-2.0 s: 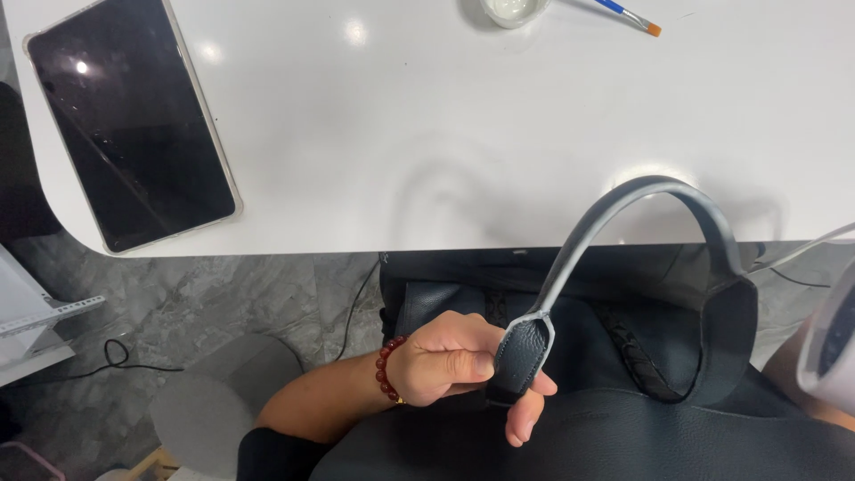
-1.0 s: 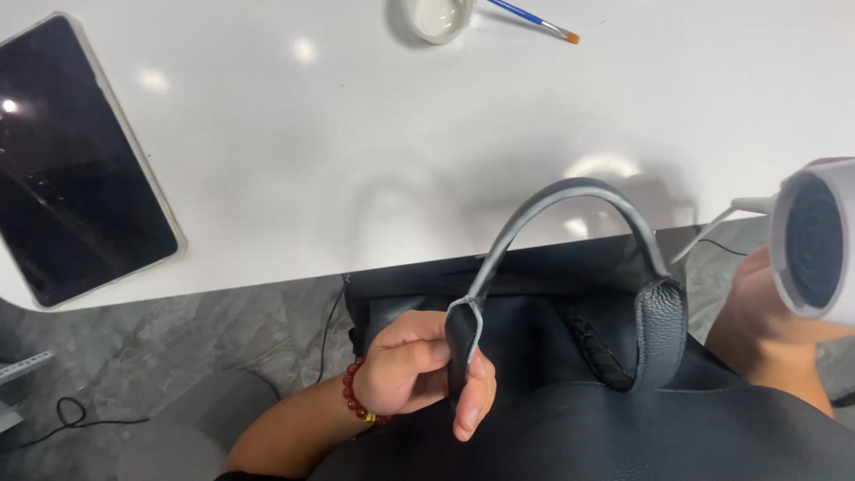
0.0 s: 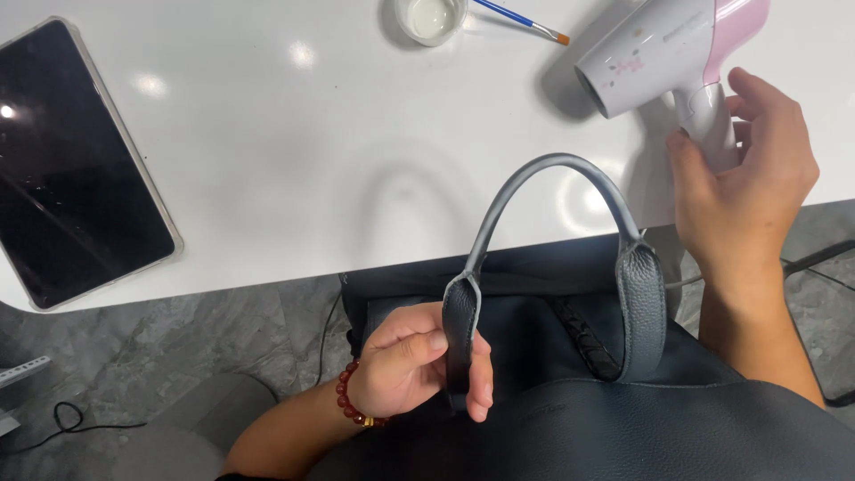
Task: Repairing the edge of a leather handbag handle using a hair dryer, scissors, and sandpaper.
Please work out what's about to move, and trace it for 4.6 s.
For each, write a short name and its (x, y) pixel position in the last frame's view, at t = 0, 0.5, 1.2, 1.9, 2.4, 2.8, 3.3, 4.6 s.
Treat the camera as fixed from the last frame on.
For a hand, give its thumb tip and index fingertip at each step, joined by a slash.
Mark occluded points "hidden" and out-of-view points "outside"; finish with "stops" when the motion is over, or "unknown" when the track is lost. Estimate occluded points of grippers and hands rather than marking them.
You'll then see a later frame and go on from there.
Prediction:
dark leather handbag: (568, 405) (571, 404) (604, 424) (667, 452) (639, 421) (591, 410) (611, 396) (584, 392)
left hand: (440, 333)/(479, 349) (440, 324)/(485, 323) (635, 291)/(634, 249) (607, 290)/(619, 291) (527, 311)/(540, 300) (547, 196)/(563, 170) (545, 199)/(568, 210) (562, 280)/(559, 271)
right hand: (682, 137)/(742, 84) (628, 251)/(608, 251) (623, 284)/(650, 263) (639, 305)/(645, 276) (691, 271)/(655, 281) (644, 259)/(617, 289) (772, 127)/(762, 120) outside

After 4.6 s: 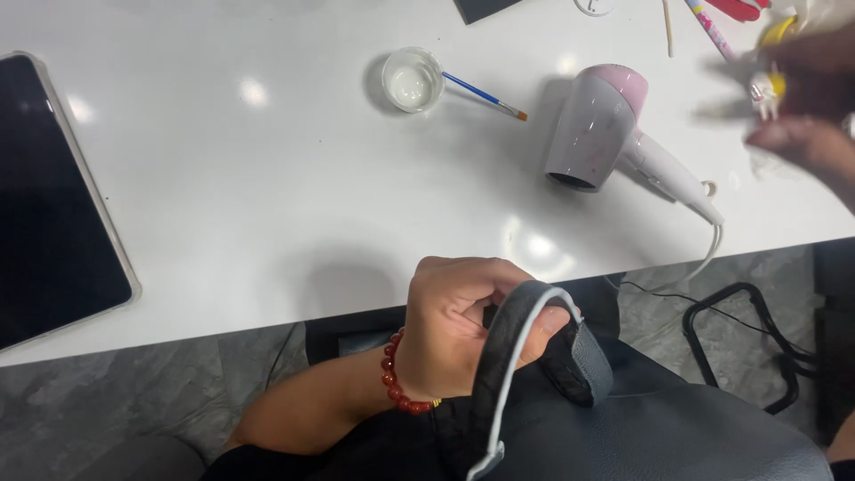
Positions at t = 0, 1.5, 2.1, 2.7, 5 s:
dark leather handbag: (588, 421) (598, 425) (573, 421) (571, 425) (585, 430)
red-handled thread snips: (761, 102) (684, 331) (715, 334) (698, 317) (732, 306)
left hand: (561, 317)/(555, 309) (559, 320)/(549, 309) (562, 320)/(550, 301) (569, 331)/(562, 292) (573, 319)/(559, 301)
right hand: (745, 146)/(737, 138) (711, 348)/(687, 302) (736, 354)/(744, 294) (697, 345)/(722, 274) (729, 333)/(741, 306)

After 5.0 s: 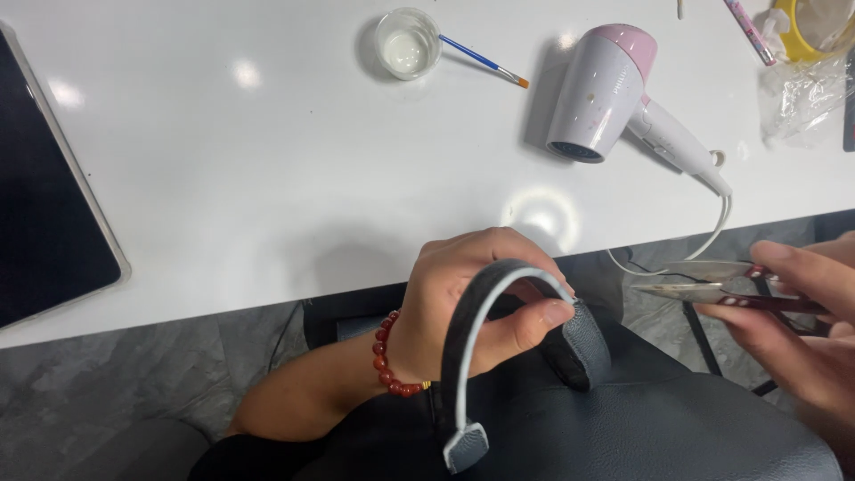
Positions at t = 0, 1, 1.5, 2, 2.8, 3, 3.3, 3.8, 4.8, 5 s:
dark leather handbag: (574, 414) (578, 418) (599, 426) (591, 418) (550, 410) (547, 411) (548, 408) (542, 412) (526, 426) (523, 423)
red-handled thread snips: (728, 287) (749, 324) (796, 381) (743, 282) (691, 259) (680, 252) (672, 248) (662, 245) (676, 262) (681, 283)
left hand: (562, 303)/(549, 286) (547, 294)/(558, 277) (557, 335)/(574, 326) (545, 273)/(560, 260) (569, 285)/(562, 218) (571, 287)/(554, 228) (568, 274)/(547, 228) (565, 243)/(546, 205) (568, 285)/(549, 184) (575, 320)/(558, 199)
right hand: (726, 315)/(738, 287) (601, 323)/(687, 301) (610, 349)/(695, 335) (606, 329)/(672, 309) (596, 313)/(645, 294) (599, 311)/(641, 294) (594, 295)/(634, 293) (594, 288)/(634, 291) (602, 300)/(640, 310) (603, 319)/(642, 329)

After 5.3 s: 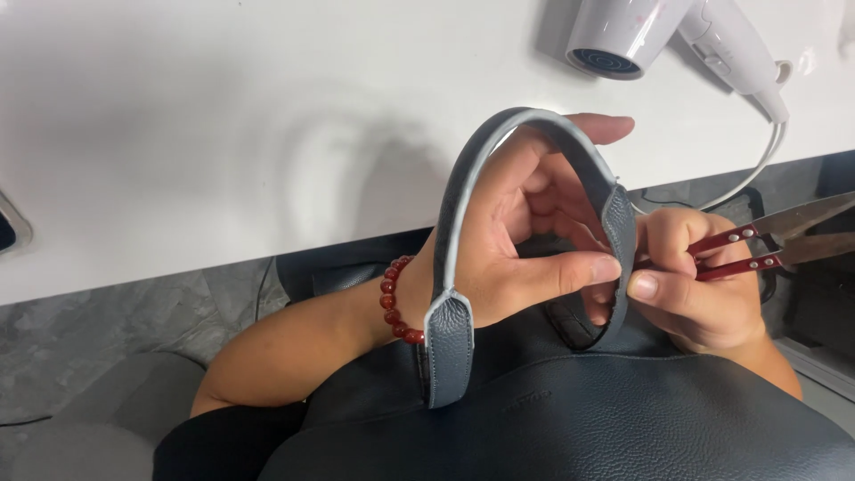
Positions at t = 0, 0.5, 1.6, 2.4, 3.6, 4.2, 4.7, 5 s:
dark leather handbag: (541, 387) (538, 387) (539, 387) (544, 398) (607, 391) (581, 391) (571, 377) (565, 351)
red-handled thread snips: (759, 246) (791, 282) (799, 279) (783, 278) outside stops
left hand: (609, 270)/(607, 135) (607, 273)/(619, 153) (602, 269)/(635, 161) (575, 196)/(604, 182) (519, 190)/(536, 184) (542, 202)/(563, 179) (548, 231)/(553, 148) (522, 226)/(544, 140)
right hand: (640, 281)/(687, 293) (636, 282)/(704, 292) (633, 281)/(707, 297) (625, 280)/(690, 283) (696, 108)/(753, 31) (727, 101)/(781, 35) outside outside

